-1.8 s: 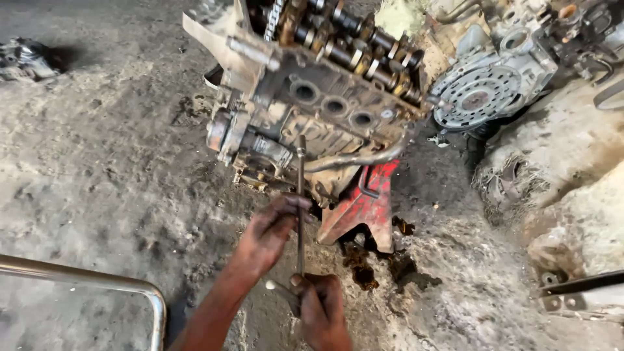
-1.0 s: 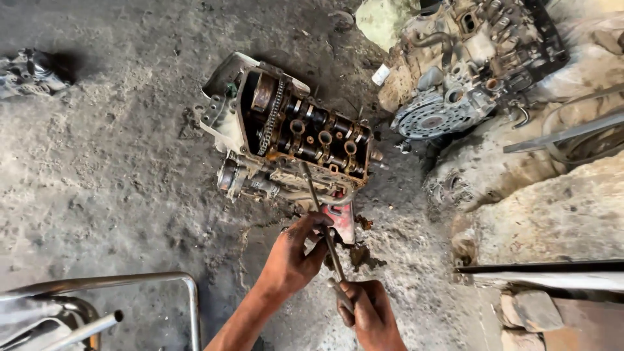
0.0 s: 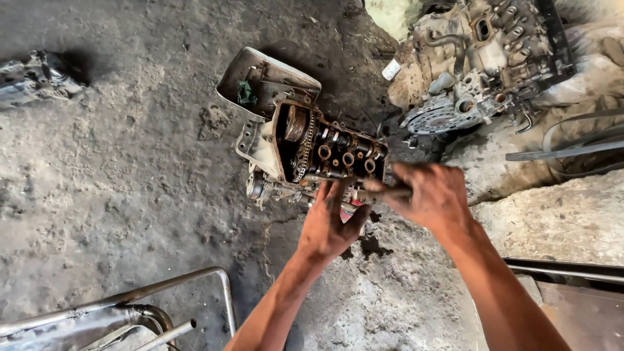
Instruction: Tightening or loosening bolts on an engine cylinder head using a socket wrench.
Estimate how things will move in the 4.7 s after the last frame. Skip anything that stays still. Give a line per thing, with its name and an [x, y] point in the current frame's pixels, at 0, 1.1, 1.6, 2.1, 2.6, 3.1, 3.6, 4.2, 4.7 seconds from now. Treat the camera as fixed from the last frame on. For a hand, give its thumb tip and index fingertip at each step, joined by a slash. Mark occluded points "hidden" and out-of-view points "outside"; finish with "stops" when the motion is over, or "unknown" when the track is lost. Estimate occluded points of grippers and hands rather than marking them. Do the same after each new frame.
dark L-shaped socket wrench: [359, 187] hidden hidden hidden hidden [344, 174] [371, 119] [354, 126] [353, 107]
left hand: [365, 208]/[360, 181] [397, 166]/[382, 158] [397, 178]/[367, 172] [404, 190]/[365, 170] [394, 168]/[368, 167] [310, 186]/[314, 159] [325, 139]/[334, 135] [314, 137]/[320, 132] [375, 98]/[394, 77]
right hand: [375, 186]/[406, 192] [388, 163]/[397, 165] [386, 167]/[391, 166] [373, 170]/[378, 174] [376, 172]/[388, 186] [361, 167]/[370, 171] [408, 91]/[411, 120] [358, 98]/[384, 110] [372, 95]/[384, 104]

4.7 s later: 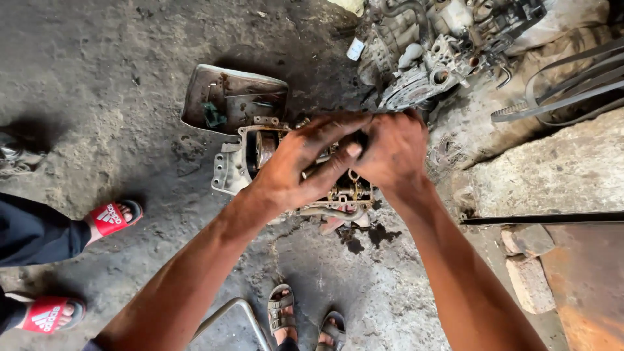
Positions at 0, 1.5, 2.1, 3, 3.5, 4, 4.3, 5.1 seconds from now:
dark L-shaped socket wrench: [327, 156] [322, 151] [329, 109] [330, 116] [327, 126] [321, 123] [316, 119] [342, 113]
left hand: [347, 151]/[362, 122] [347, 149]/[369, 109] [296, 140]/[300, 122] [346, 150]/[316, 66] [344, 100]/[354, 56] [341, 102]/[355, 52] [337, 95]/[359, 55] [294, 178]/[277, 134]
right hand: [343, 134]/[359, 134] [336, 139]/[358, 138] [361, 58]/[368, 79] [326, 81]/[348, 94] [340, 84]/[358, 89] [346, 84]/[361, 103] [350, 63]/[356, 90] [351, 89]/[370, 106]

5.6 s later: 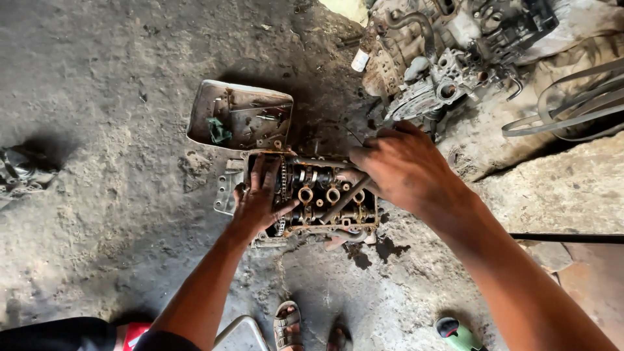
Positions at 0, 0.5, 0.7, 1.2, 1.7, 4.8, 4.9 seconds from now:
dark L-shaped socket wrench: [339, 168] [340, 168] [344, 164] [328, 179] [270, 125] hidden hidden
engine with exposed camshafts: [308, 198] [308, 198] [308, 198] [304, 195] [294, 192] hidden [299, 210]
left hand: [303, 203]/[279, 158] [286, 192]/[280, 151] [287, 195]/[277, 153] [289, 186]/[271, 151] [272, 191]/[271, 156] unknown
right hand: [365, 185]/[375, 175] [361, 181]/[363, 170] [361, 178]/[358, 154] [349, 214]/[357, 232] [280, 151]/[272, 176] [201, 165]/[207, 157] [212, 174]/[218, 168]

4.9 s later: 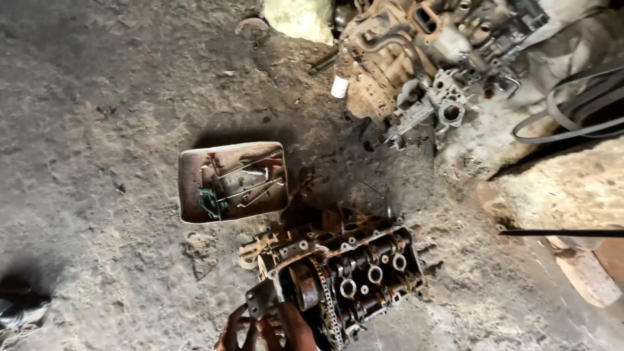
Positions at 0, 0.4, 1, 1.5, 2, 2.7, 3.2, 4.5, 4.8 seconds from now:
engine with exposed camshafts: [339, 283] [340, 277] [346, 284] [356, 274] [361, 274] [358, 276] [361, 275] [346, 288] [346, 288]
left hand: [257, 321]/[248, 304] [258, 317]/[249, 303] [302, 293]/[285, 271] [321, 277]/[289, 267] [326, 276]/[296, 267] [332, 277]/[292, 267] [333, 276]/[294, 266] outside outside
right hand: [258, 321]/[261, 308] [327, 316]/[325, 316] [398, 321]/[394, 321] [469, 312]/[462, 310] [450, 312]/[445, 310] [434, 318]/[428, 317] [436, 335]/[431, 331] outside outside

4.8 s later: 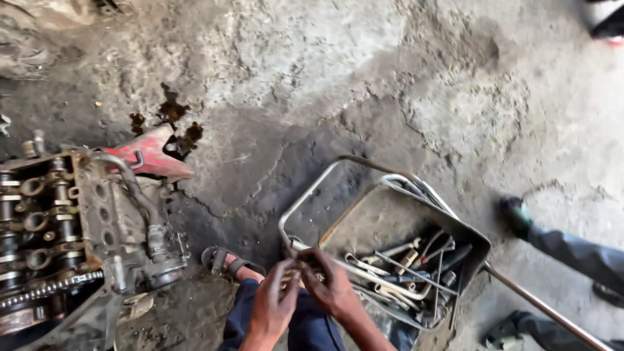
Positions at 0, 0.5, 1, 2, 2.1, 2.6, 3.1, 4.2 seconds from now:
large silver L-shaped wrench: [375, 280] [350, 260] [351, 253] [157, 44] [88, 44] [74, 100] [57, 150] outside
left hand: [297, 275]/[299, 263] [318, 260]/[299, 235] [298, 263]/[291, 262] [41, 261]/[20, 235] [40, 246]/[19, 221] [64, 244]/[57, 230] [52, 239]/[10, 215] outside
right hand: [301, 266]/[297, 260] [375, 285]/[379, 277] [378, 297]/[380, 293] outside outside outside outside outside

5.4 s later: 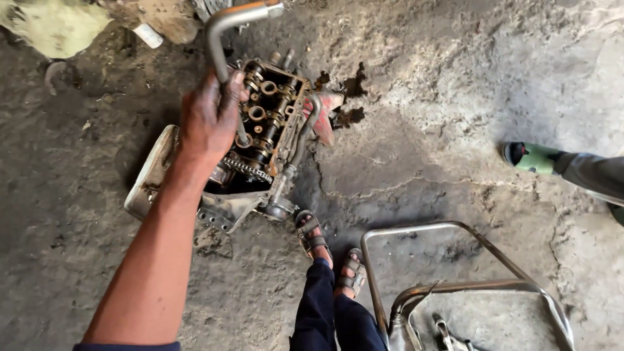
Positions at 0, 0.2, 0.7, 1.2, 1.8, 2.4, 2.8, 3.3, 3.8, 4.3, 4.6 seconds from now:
large silver L-shaped wrench: [222, 70] [222, 69] [227, 65] [234, 63] [247, 76] [247, 72] outside [239, 15] [243, 13] [247, 13] [251, 12]
left hand: [235, 82]/[238, 74] [236, 83]/[235, 66] [237, 81]/[241, 88] [243, 81]/[239, 43] [249, 89]/[246, 74] [250, 80]/[244, 67] outside outside outside outside outside

